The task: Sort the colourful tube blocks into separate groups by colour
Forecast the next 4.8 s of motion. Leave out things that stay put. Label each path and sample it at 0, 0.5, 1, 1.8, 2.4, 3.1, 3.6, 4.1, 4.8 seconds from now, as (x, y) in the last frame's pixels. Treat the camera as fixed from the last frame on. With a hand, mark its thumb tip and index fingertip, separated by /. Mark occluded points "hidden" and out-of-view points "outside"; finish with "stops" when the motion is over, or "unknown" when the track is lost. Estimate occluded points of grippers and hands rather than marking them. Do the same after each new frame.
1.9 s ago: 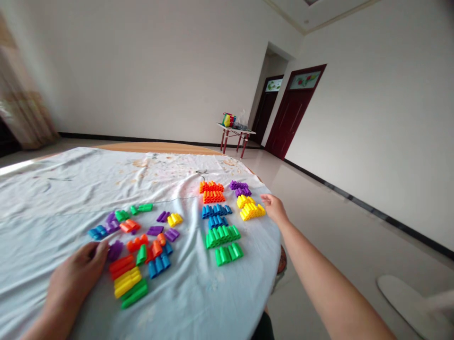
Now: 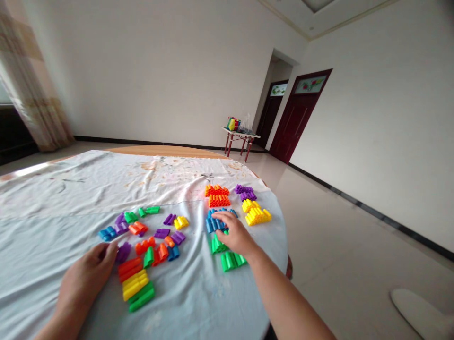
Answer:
wide blue tube block piece: (217, 224) (238, 218) (234, 224) stops
small blue tube block piece: (173, 252) (173, 252) (173, 252) (173, 252) (173, 254) (175, 266) (222, 224) (231, 220) (231, 214)
right hand: (219, 231)/(212, 215) (243, 222)/(235, 215) (241, 226)/(232, 220) (238, 215)/(228, 212) (168, 265)/(172, 251) (177, 277)/(170, 262) (221, 231)/(215, 216) (232, 228)/(225, 218) (236, 221)/(228, 217)

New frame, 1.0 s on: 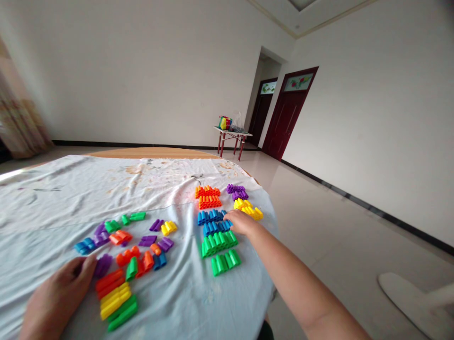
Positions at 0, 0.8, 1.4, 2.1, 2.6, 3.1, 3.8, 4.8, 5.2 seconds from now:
small blue tube block piece: (159, 261) (159, 261) (160, 264) (162, 276) (211, 227) (222, 222) (222, 216) stops
right hand: (232, 227)/(223, 222) (229, 217)/(217, 214) (153, 277)/(158, 260) (164, 288)/(155, 272) (210, 235)/(204, 220) (223, 231)/(216, 220) (226, 223)/(218, 220) (216, 237)/(210, 235) (150, 272)/(136, 268)

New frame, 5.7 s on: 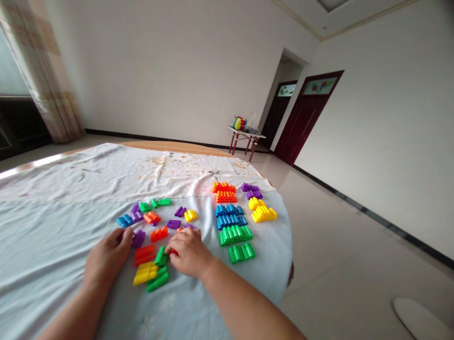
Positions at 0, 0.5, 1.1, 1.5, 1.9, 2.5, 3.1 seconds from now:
green tube block piece: (162, 256) (156, 258) (191, 261) (198, 256) (245, 245) (247, 229) (246, 232)
right hand: (172, 255)/(166, 256) (157, 271)/(160, 264) (192, 269)/(185, 253) (204, 264)/(195, 250) (250, 253)/(242, 239) (255, 234)/(245, 221) (256, 231)/(243, 218)

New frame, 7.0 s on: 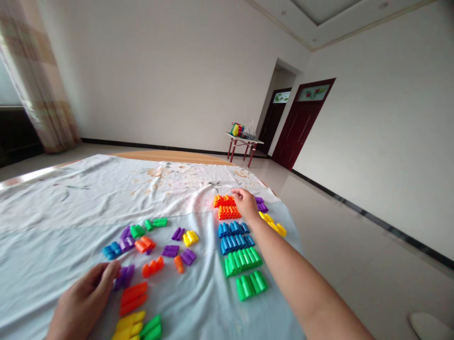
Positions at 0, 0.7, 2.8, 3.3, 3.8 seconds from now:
purple tube block piece: (188, 256) (191, 262) (257, 198) (255, 198) hidden
right hand: (237, 197)/(232, 194) (188, 271)/(183, 260) (258, 201)/(257, 197) (255, 197)/(255, 198) (249, 195)/(245, 193)

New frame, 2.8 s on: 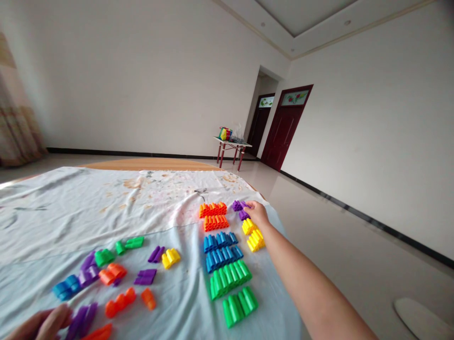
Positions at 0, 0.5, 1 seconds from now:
right hand: (245, 208)/(244, 204) (242, 204)/(242, 205) (235, 203)/(231, 202)

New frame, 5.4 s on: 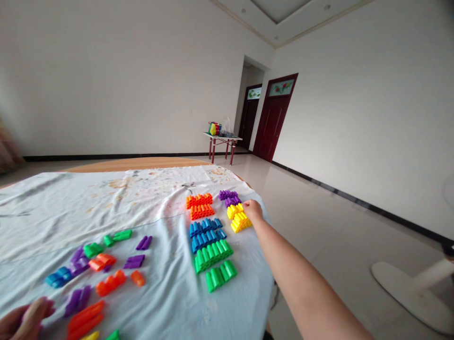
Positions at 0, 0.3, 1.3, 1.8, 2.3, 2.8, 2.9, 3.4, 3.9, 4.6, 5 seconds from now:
row of short orange tube blocks: (111, 282) (111, 282) (110, 289) (154, 273) (153, 276) (152, 271) (155, 257) (198, 208) (198, 210) (195, 212) (195, 212)
single orange tube block: (138, 278) (138, 278) (138, 280) (138, 281) (135, 283) (135, 283) (135, 283) (135, 283) (135, 283) (136, 285) (135, 292)
right hand: (244, 206)/(242, 206) (224, 207)/(221, 206) (116, 289)/(109, 282) (161, 268)/(158, 260) (156, 280)/(147, 271) (157, 275)/(151, 266) (161, 261)/(157, 251) (202, 210)/(201, 206) (200, 211)/(199, 208) (136, 294)/(132, 285) (147, 286)/(132, 288)

